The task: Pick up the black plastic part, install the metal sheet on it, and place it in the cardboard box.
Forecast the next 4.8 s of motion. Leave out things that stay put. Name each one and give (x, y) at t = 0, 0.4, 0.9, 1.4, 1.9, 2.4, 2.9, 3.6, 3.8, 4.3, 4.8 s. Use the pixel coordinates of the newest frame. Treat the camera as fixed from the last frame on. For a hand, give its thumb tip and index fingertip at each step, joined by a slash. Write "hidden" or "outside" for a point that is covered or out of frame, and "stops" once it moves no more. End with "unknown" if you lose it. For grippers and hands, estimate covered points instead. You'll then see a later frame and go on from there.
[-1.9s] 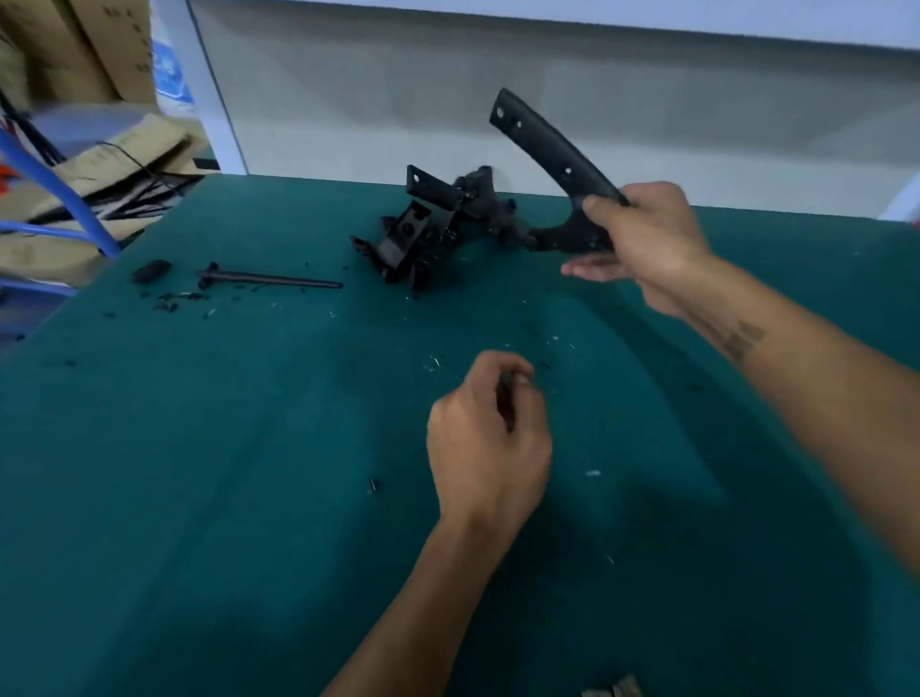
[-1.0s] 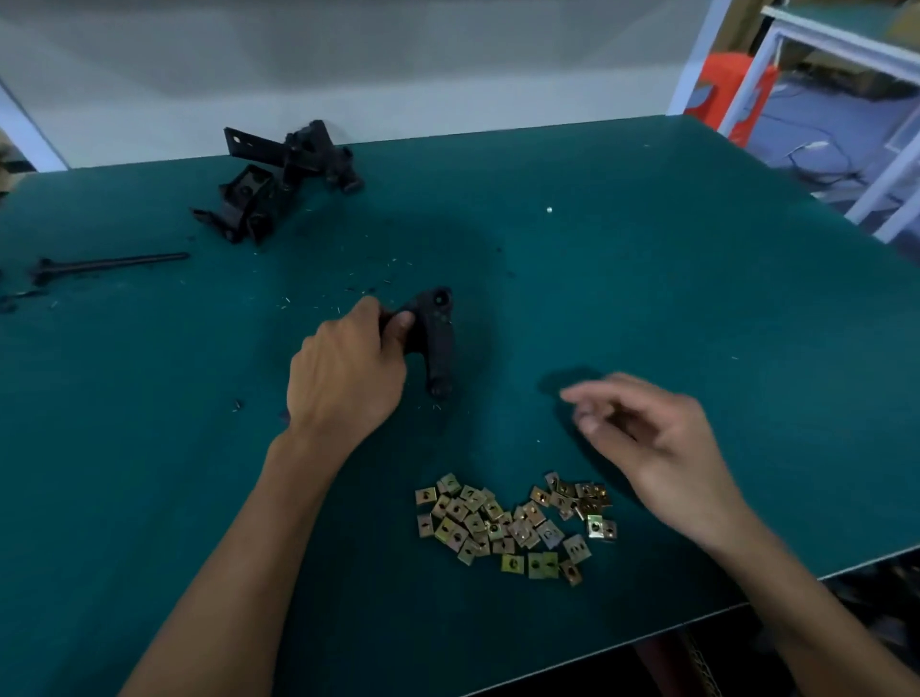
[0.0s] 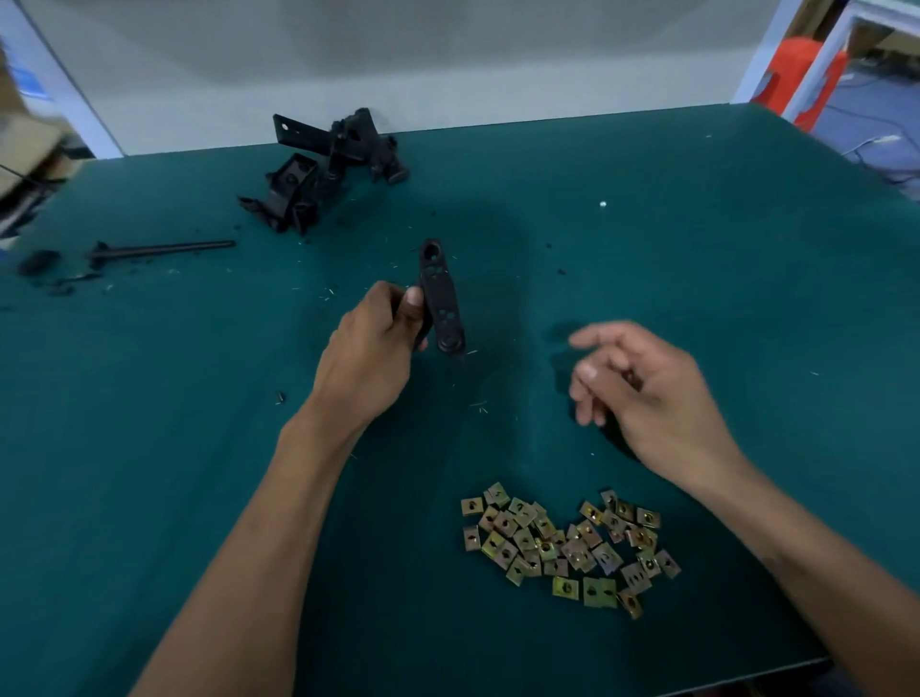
black plastic bracket: (436, 297) (440, 293) (464, 300) (452, 293) (455, 293) (450, 298) (459, 308) (466, 307) (458, 298) (460, 299) (471, 306)
brass metal clip: (548, 371) (477, 286) (480, 299) (483, 315) (479, 315) (477, 317) (479, 331) (474, 329) (466, 319) (466, 317) (476, 327)
brass metal clip: hidden hidden hidden (495, 492) (495, 492) (495, 492) (495, 492) (495, 492) (495, 492) (487, 494) (508, 337)
left hand: (420, 280)/(408, 325) (414, 265)/(402, 316) (451, 280)/(414, 313) (438, 272)/(407, 314) (438, 272)/(403, 312) (430, 273)/(407, 321) (438, 286)/(417, 327) (446, 284)/(413, 328) (434, 277)/(407, 329) (434, 282)/(422, 334) (449, 288)/(419, 339)
right hand: (584, 364)/(571, 352) (480, 290)/(479, 272) (489, 321)/(477, 308) (492, 312)/(496, 289) (485, 309)/(497, 286) (486, 310)/(490, 293) (488, 325)/(469, 328) (497, 469)/(480, 442) (493, 496)/(477, 469) (484, 496)/(491, 487) (513, 342)/(507, 333)

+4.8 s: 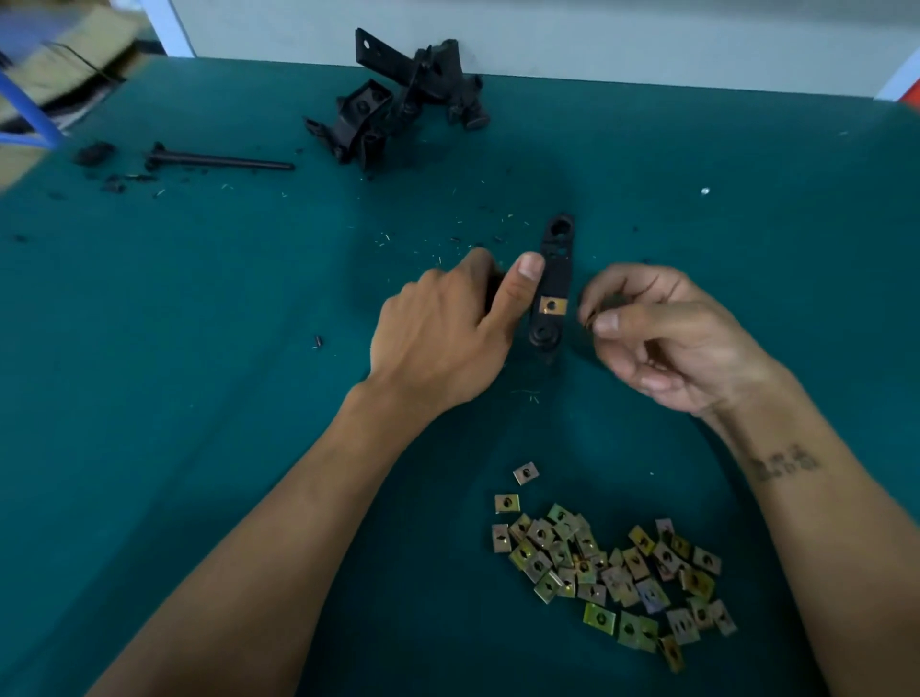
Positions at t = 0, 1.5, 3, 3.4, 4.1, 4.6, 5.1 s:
black plastic bracket: (552, 280) (554, 285) (559, 289) (559, 292) (559, 293) (563, 303) (562, 303)
brass metal clip: (552, 306) (559, 314) (564, 326) (561, 327) (559, 325) (562, 333) (558, 333)
brass metal clip: (589, 325) (591, 256) (596, 267) (596, 269) (595, 267) (594, 274) (597, 275)
left hand: (535, 254)/(481, 307) (546, 262)/(481, 303) (555, 270)/(489, 300) (549, 266)/(495, 293) (548, 261)/(497, 298) (549, 266)/(508, 301) (546, 262)/(501, 312)
right hand: (592, 331)/(589, 319) (590, 272)/(590, 244) (597, 281)/(605, 263) (594, 280)/(605, 256) (596, 280)/(603, 263) (602, 283)/(596, 285) (613, 279)/(618, 268)

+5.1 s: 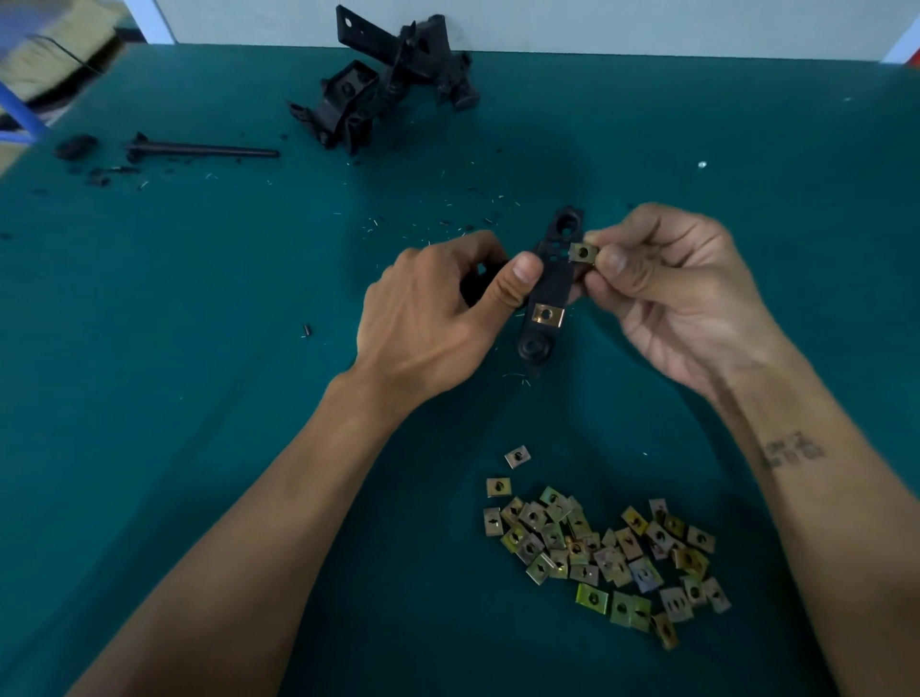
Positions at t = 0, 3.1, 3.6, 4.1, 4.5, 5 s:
black plastic bracket: (549, 283) outside hidden hidden hidden hidden
right hand: (600, 257)/(604, 244) outside outside (784, 474)/(771, 461) (475, 208)/(456, 204) (377, 117)/(366, 115)

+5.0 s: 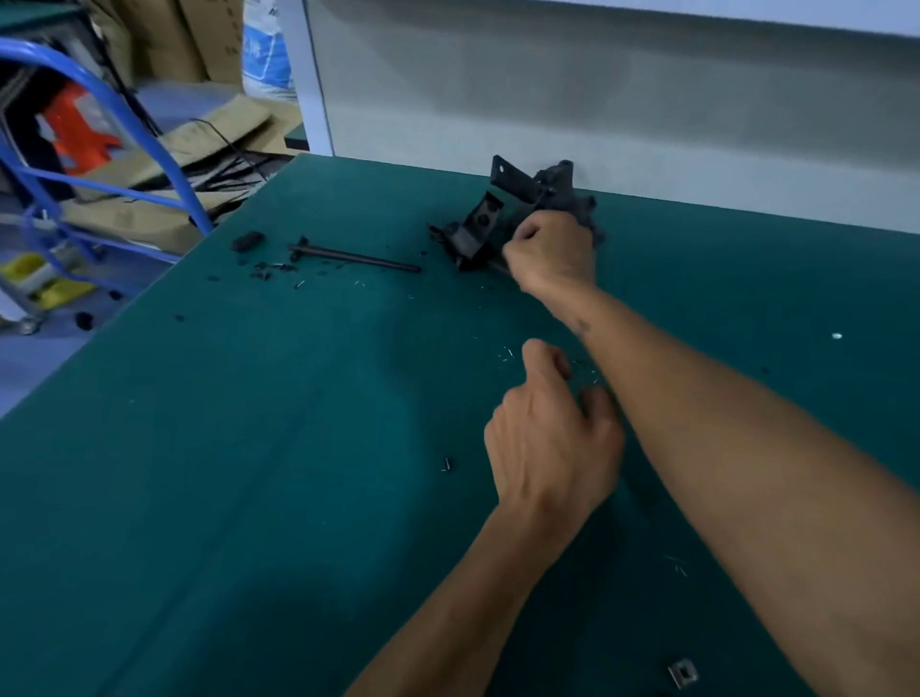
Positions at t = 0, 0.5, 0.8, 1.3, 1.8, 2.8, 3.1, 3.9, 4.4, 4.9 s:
black plastic bracket: (497, 244) (680, 369) (689, 471) (730, 513) (721, 497) (642, 431) (661, 437) (669, 443) (667, 445) (661, 443)
brass metal clip: hidden hidden hidden hidden outside (737, 434) (729, 429) (724, 441) (728, 448) (710, 455)
left hand: (583, 386)/(563, 381) (662, 404)/(613, 332) (751, 466)/(628, 347) (755, 530)/(728, 384) (755, 531)/(701, 373) (675, 456)/(594, 329) (718, 470)/(624, 334) (715, 471)/(646, 334) (708, 467)/(632, 337) (693, 462)/(610, 338)
right hand: (523, 255)/(510, 249) (698, 385)/(698, 356) (719, 498)/(709, 494) outside outside (738, 440)/(752, 433) (737, 436)/(743, 409) (731, 439)/(744, 440) (733, 445)/(741, 443) (759, 446)/(735, 446)

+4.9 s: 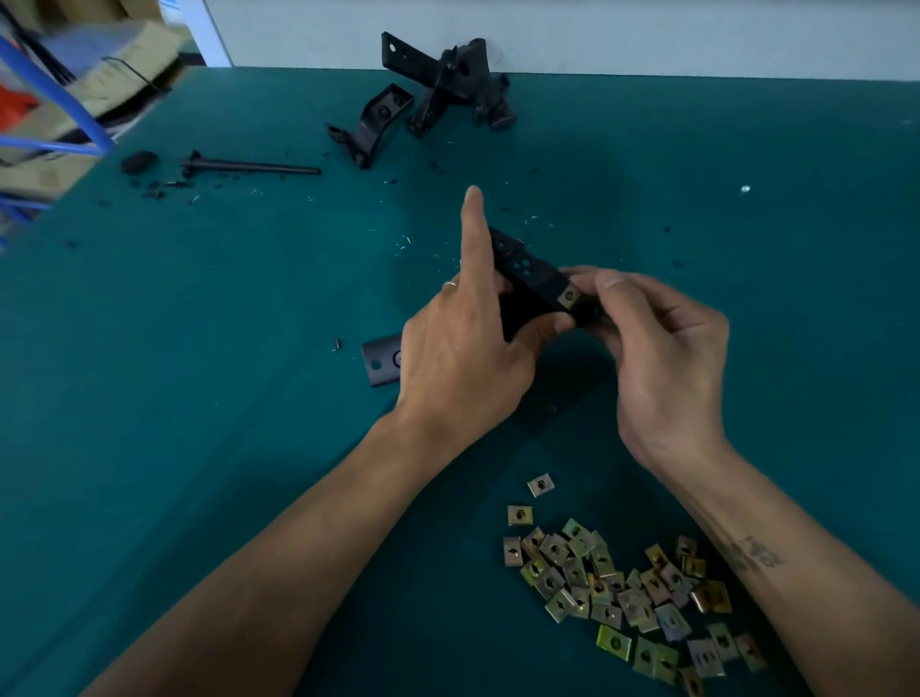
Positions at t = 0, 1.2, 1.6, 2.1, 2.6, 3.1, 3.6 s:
black plastic bracket: (529, 295) (510, 287) (559, 323) (567, 326) (565, 328) (567, 333) (552, 312)
silvery metal clip: (540, 484) (559, 397) (634, 275) (586, 291) (580, 296) (574, 311) (554, 283)
brass metal clip: (569, 296) (550, 287) (595, 348) (600, 354) (599, 355) (596, 364) hidden
left hand: (559, 309)/(460, 190) (539, 303)/(454, 180) (574, 330)/(529, 203) (574, 345)/(543, 207) (573, 334)/(534, 203) (557, 346)/(538, 212) (559, 317)/(511, 185)
right hand: (605, 276)/(577, 276) (561, 403)/(553, 397) (630, 289)/(631, 268) (596, 294)/(606, 300) (587, 293)/(595, 296) (612, 305)/(601, 338) (579, 303)/(558, 281)

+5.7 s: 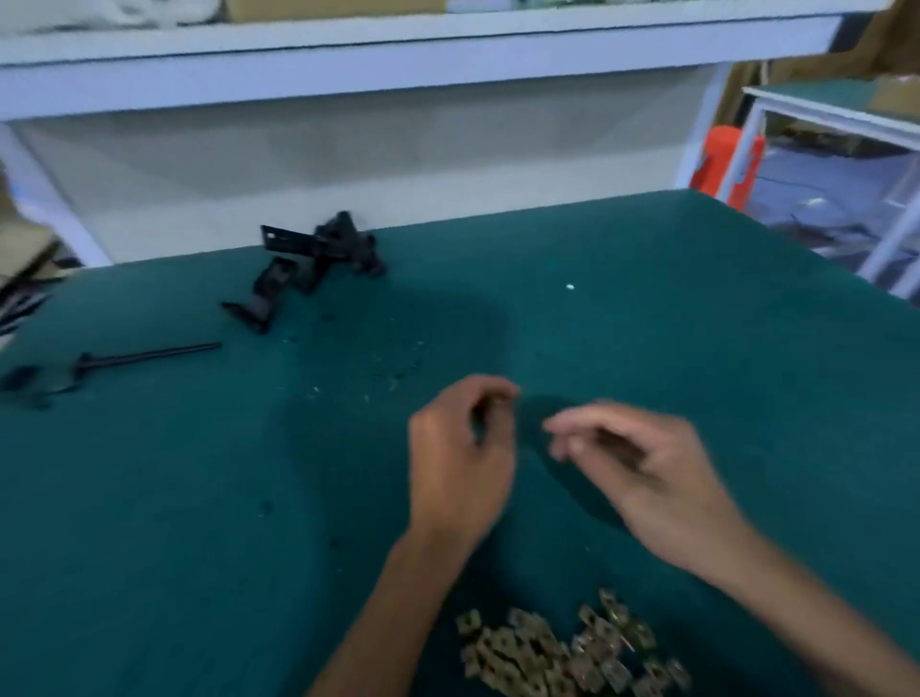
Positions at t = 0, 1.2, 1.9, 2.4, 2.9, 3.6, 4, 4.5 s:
black plastic bracket: (316, 249) (415, 285) (493, 434) (480, 403) (482, 415) (486, 418) (454, 416) (453, 405)
brass metal clip: hidden hidden hidden (607, 607) (597, 609) (541, 433) (514, 381) (504, 368)
left hand: (503, 397)/(526, 392) (385, 365)/(390, 366) (496, 437)/(462, 459) (478, 412)/(449, 423) (468, 430)/(448, 435) (474, 434)/(455, 438) (457, 401)/(423, 447) (499, 426)/(425, 411)
right hand: (571, 442)/(547, 433) (413, 265)/(430, 280) (522, 418)/(519, 428) (619, 624)/(611, 602) (603, 612)/(577, 590) (545, 439)/(549, 439) (520, 386)/(522, 378) (508, 374)/(505, 363)

